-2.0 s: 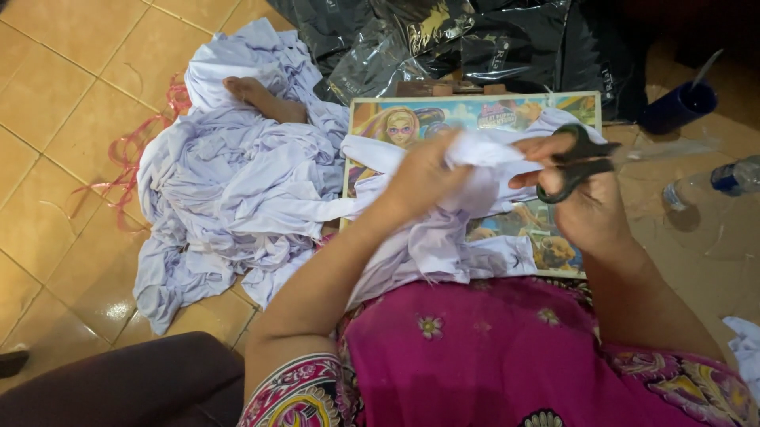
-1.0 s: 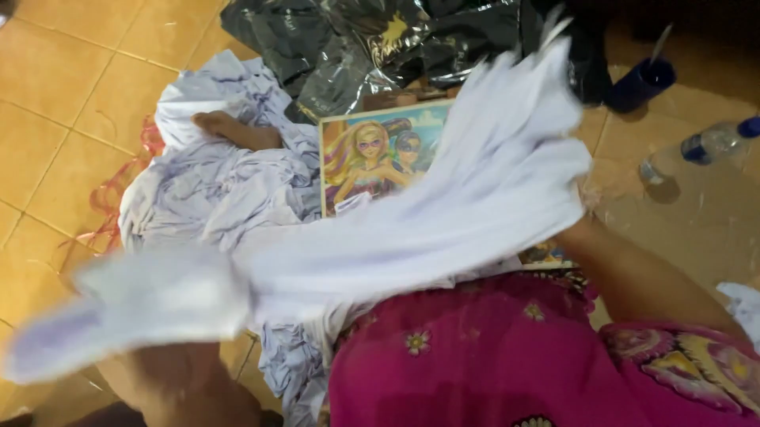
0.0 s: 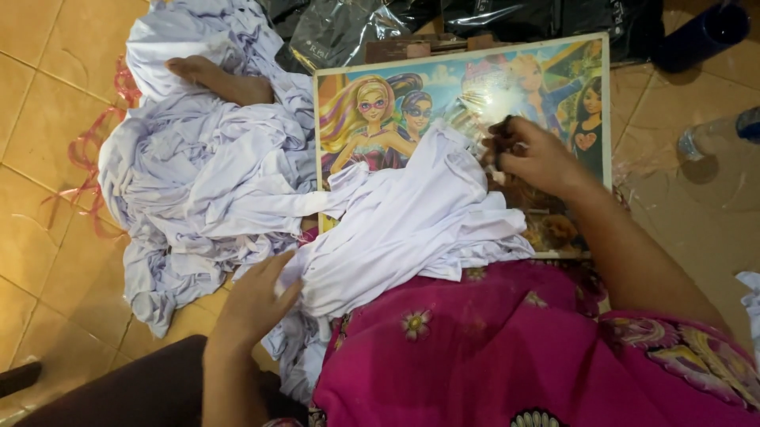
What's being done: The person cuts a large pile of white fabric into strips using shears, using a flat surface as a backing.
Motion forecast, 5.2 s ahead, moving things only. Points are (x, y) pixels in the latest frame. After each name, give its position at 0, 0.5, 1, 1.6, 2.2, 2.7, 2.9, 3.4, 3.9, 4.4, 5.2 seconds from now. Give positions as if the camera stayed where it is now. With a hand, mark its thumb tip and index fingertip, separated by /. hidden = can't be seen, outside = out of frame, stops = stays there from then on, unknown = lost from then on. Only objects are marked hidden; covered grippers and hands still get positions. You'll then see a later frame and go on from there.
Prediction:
black-handled scissors: (499, 145) (510, 152) (513, 170) (500, 185) (503, 184) (483, 208) (480, 203) (480, 204) (477, 202) (475, 203) (456, 199)
white fabric piece: (398, 225) (440, 217) (401, 205) (393, 204) (395, 205) (415, 217) (416, 216) (415, 217) (392, 207) (392, 208) (403, 218)
left hand: (299, 286)/(296, 251) (434, 201)/(433, 164) (461, 207)/(466, 190) (463, 209)/(470, 209) (463, 216)/(470, 216) (428, 187)/(434, 185) (427, 190)/(434, 187) (430, 196)/(439, 188) (437, 201)/(449, 193) (438, 208)/(453, 196) (379, 172)/(379, 171)
right hand: (491, 162)/(491, 142) (490, 167)/(503, 143) (485, 193)/(497, 161) (478, 206)/(488, 178) (481, 202)/(487, 177) (497, 227)/(507, 214) (503, 228)/(512, 217) (503, 228)/(512, 218) (499, 221)/(513, 214) (498, 221)/(512, 211) (464, 214)/(461, 186)

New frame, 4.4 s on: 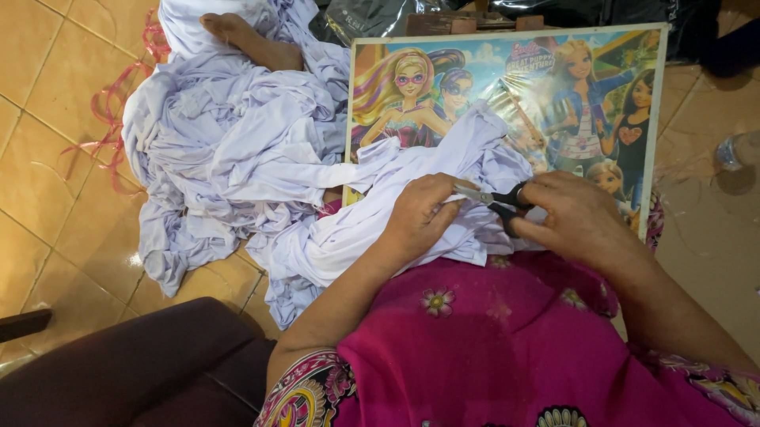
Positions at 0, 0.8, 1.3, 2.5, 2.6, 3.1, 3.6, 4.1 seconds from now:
black-handled scissors: (494, 199) (475, 193) (502, 178) (569, 163) (547, 179) (537, 189) (531, 181) (521, 182)
white fabric piece: (410, 196) (422, 207) (409, 191) (421, 199) (420, 199) (422, 197) (409, 197) (411, 193)
left hand: (457, 200)/(474, 189) (402, 157)/(402, 156) (485, 206)/(483, 181) (462, 196)/(464, 196) (465, 195)/(465, 183) (458, 209)/(462, 186) (472, 206)/(468, 143) (489, 216)/(491, 196)
right hand: (516, 219)/(532, 211) (482, 209)/(481, 180) (498, 194)/(503, 161) (541, 176)/(557, 153) (519, 198)/(535, 162) (511, 205)/(530, 173) (503, 199)/(520, 171) (498, 197)/(513, 170)

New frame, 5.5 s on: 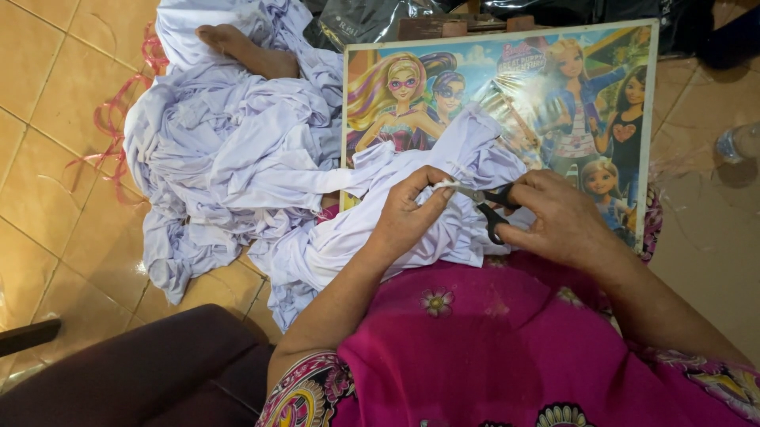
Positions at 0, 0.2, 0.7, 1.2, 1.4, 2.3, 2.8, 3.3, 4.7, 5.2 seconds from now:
black-handled scissors: (484, 202) (484, 200) (482, 204) (485, 207) (483, 206) (482, 126) (521, 164) (491, 193) (509, 190) (491, 197)
white fabric piece: (410, 202) (409, 202) (410, 203) (410, 203) (411, 203) (419, 208) (402, 204) (400, 200) (405, 207) (418, 215)
left hand: (450, 190)/(452, 185) (449, 191)/(451, 187) (450, 196)/(452, 190) (453, 197)/(456, 190) (450, 196)/(458, 187) (405, 153)/(410, 149) (466, 202)/(461, 208) (466, 203)/(462, 204) (455, 191)/(459, 185) (443, 189)/(447, 181)
right hand: (493, 226)/(512, 214) (493, 225)/(514, 215) (491, 227)/(512, 218) (492, 226)/(512, 217) (492, 225)/(510, 218) (475, 146)/(481, 121) (493, 179)/(505, 156) (488, 189)/(491, 171) (491, 198)/(500, 188) (510, 219)/(525, 203)

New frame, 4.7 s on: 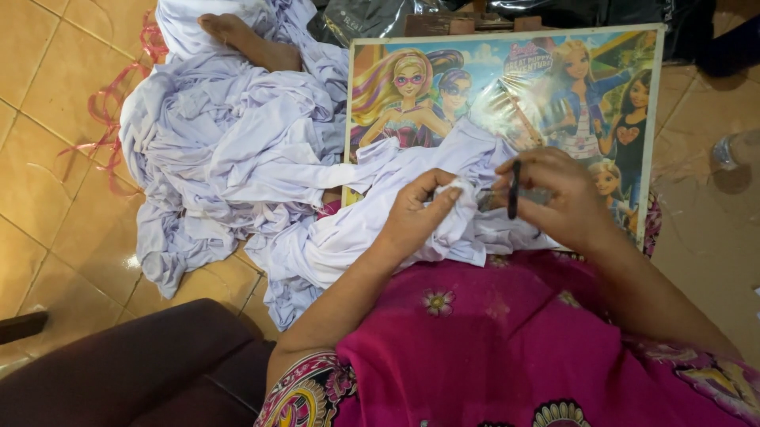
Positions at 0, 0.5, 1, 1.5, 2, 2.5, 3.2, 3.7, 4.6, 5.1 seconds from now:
black-handled scissors: (514, 190) (495, 196) (498, 197) (491, 197) (551, 153) (532, 208) (612, 149) (536, 180) (582, 163) (598, 160)
white fabric piece: (410, 204) (424, 212) (423, 212) (417, 210) (420, 204) (425, 204) (407, 199) (407, 201) (407, 199) (431, 209)
left hand: (460, 190)/(464, 184) (449, 187)/(453, 179) (447, 188)/(457, 175) (451, 191)/(454, 181) (376, 156)/(373, 158) (380, 164)/(369, 157) (482, 201)/(489, 195) (480, 204)/(485, 196) (485, 204)/(490, 194) (451, 185)/(440, 161)
right hand: (497, 197)/(505, 187) (514, 218)/(528, 203) (519, 219)/(533, 207) (511, 219)/(527, 209) (545, 171)/(544, 158) (540, 236)/(540, 212) (580, 161)/(596, 145) (517, 195)/(531, 169) (552, 170)/(568, 156) (558, 174)/(567, 158)

